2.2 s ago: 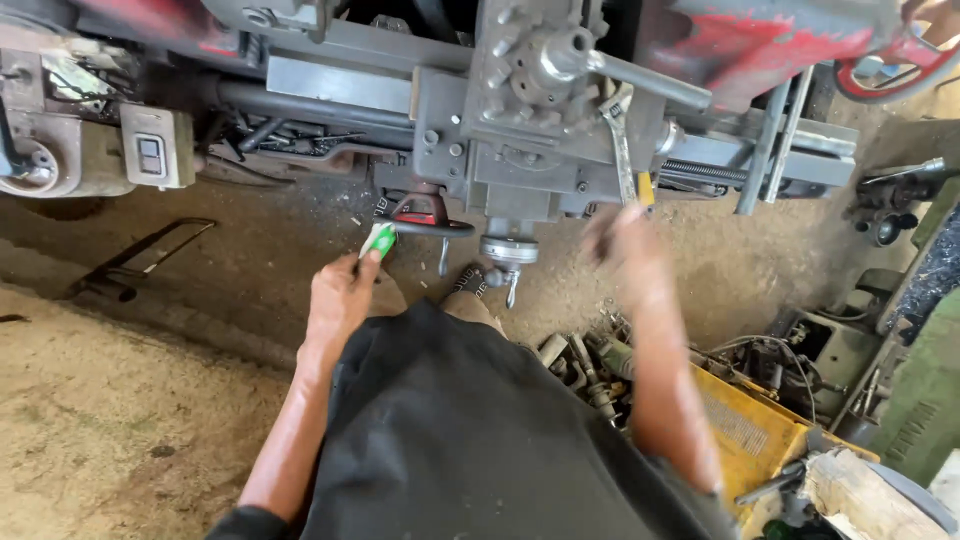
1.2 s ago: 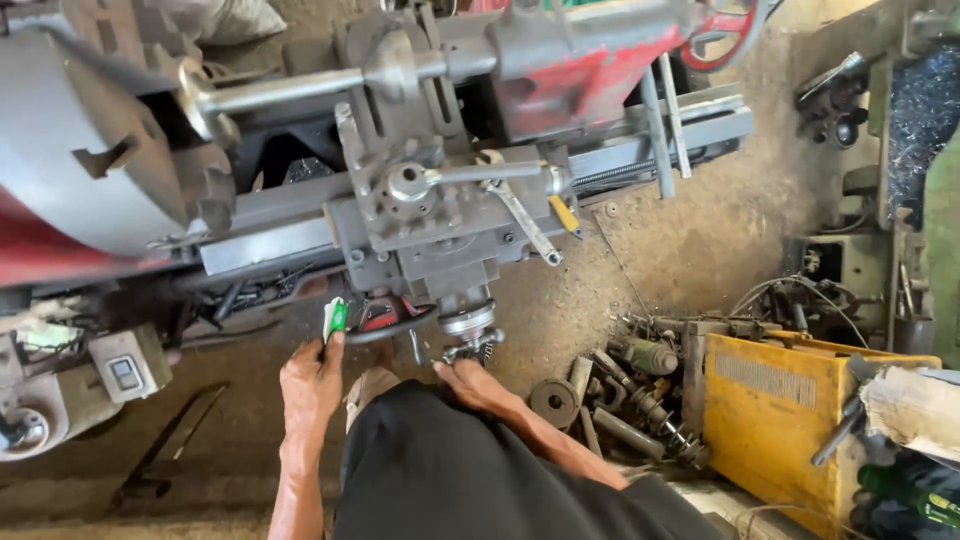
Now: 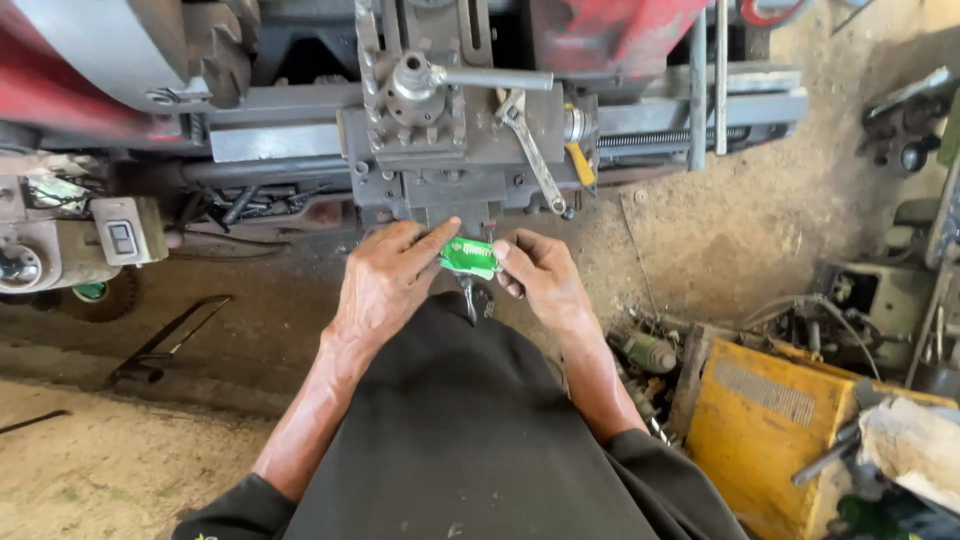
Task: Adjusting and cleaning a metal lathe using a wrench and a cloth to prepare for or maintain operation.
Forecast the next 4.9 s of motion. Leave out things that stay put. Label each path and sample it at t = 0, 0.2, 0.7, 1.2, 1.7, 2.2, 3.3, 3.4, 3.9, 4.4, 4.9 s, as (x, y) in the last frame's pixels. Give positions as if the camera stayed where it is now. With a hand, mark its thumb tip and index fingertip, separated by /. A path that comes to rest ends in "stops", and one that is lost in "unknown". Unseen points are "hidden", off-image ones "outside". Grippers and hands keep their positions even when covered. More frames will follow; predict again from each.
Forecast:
green folded wrapper shim: (470, 256) (453, 235) (303, 226) (333, 69) (377, 41) (380, 30) (389, 52) (388, 51) (389, 47) (395, 57) (404, 87)
steel tool post locking lever: (487, 78) (487, 78) (479, 39) (453, 70) outside stops
square tool post with cutting tool: (415, 108) (415, 108) (415, 108) (415, 108) (417, 101) (409, 81) (409, 79) (410, 83) stops
left hand: (434, 245)/(447, 219) (447, 253)/(451, 237) (319, 229)/(318, 237) (328, 79)/(338, 68) (364, 44)/(380, 38) (357, 31)/(378, 35) (368, 63)/(369, 48) (367, 62)/(366, 52) (377, 49)/(383, 47) (383, 60)/(397, 46) (406, 78)/(405, 73)
right hand: (498, 240)/(495, 263) (482, 238)/(479, 248) outside (373, 161)/(435, 161) (467, 125)/(444, 132) (441, 89)/(443, 109) (435, 78)/(452, 121) (437, 84)/(452, 124) (438, 89)/(453, 128) (445, 97)/(461, 133) (441, 92)/(453, 128)

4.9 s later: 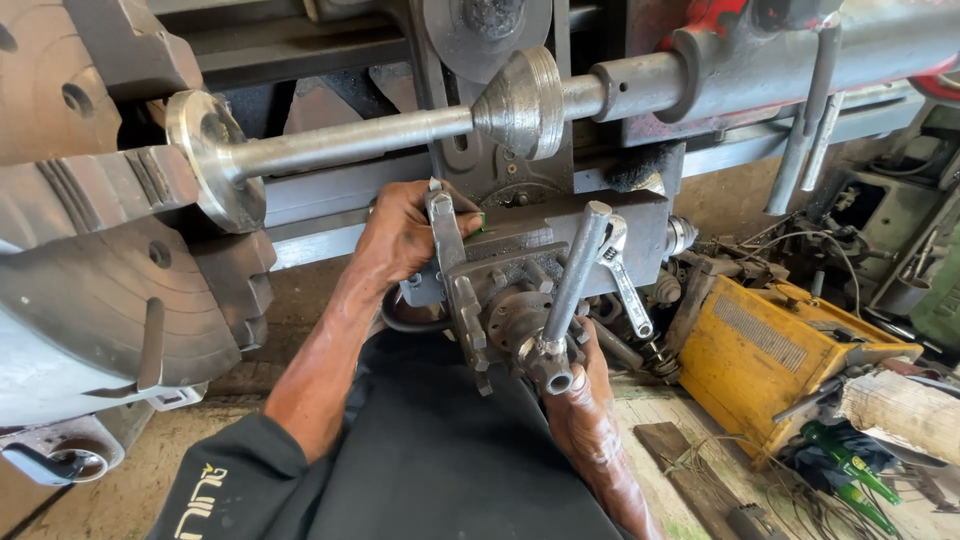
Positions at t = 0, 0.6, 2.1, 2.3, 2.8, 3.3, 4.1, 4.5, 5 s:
square tool post with cutting tool: (514, 312) (520, 308) (515, 310) (516, 310) (518, 314) (518, 315) (513, 324) stops
left hand: (475, 218)/(472, 206) (505, 226)/(483, 232) (434, 243)/(452, 246) (436, 242)/(456, 236) (411, 259)/(423, 229) (442, 242)/(447, 258) (428, 342)/(400, 256) (535, 370)/(468, 277) (522, 367)/(477, 266)
right hand: (573, 373)/(552, 319) (575, 376)/(556, 315) (575, 370)/(556, 314) (573, 367)/(555, 312) (523, 388)/(613, 252) (520, 373)/(573, 254) (581, 433)/(644, 257) (632, 373)/(688, 223) (679, 384)/(661, 204)

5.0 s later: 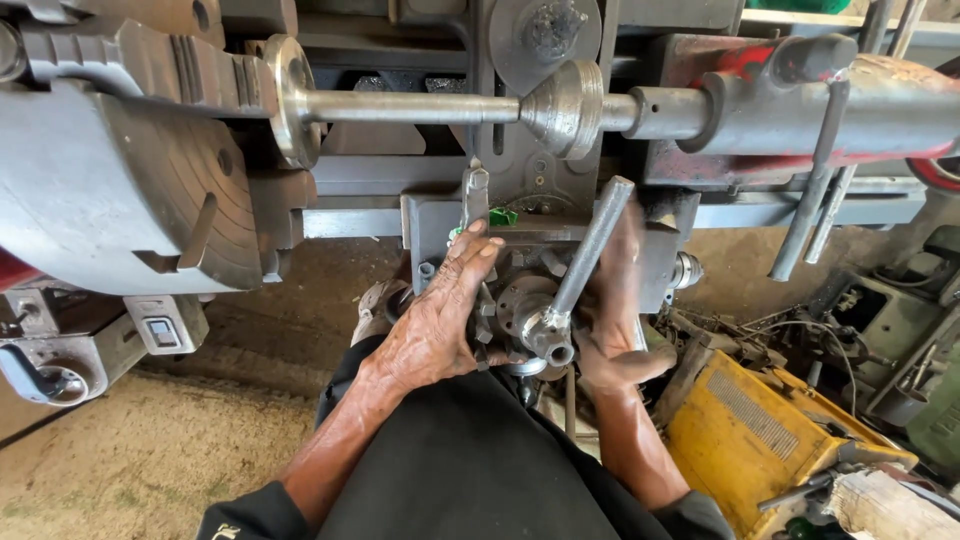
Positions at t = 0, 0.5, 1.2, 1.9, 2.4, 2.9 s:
steel tool post locking lever: (590, 249) (590, 249) (605, 352) (464, 338) (496, 293) (539, 292)
square tool post with cutting tool: (522, 300) (524, 299) (530, 304) (531, 285) (513, 330) (525, 344)
left hand: (520, 358)/(498, 244) (521, 364)/(502, 245) (523, 364)/(501, 248) (485, 269)/(499, 231) (525, 363)/(488, 231) (529, 383)/(494, 256)
right hand: (673, 363)/(676, 200) (703, 354)/(698, 205) (600, 360)/(636, 368) (451, 422)/(415, 385) (496, 356)/(522, 253) (575, 375)/(548, 255)

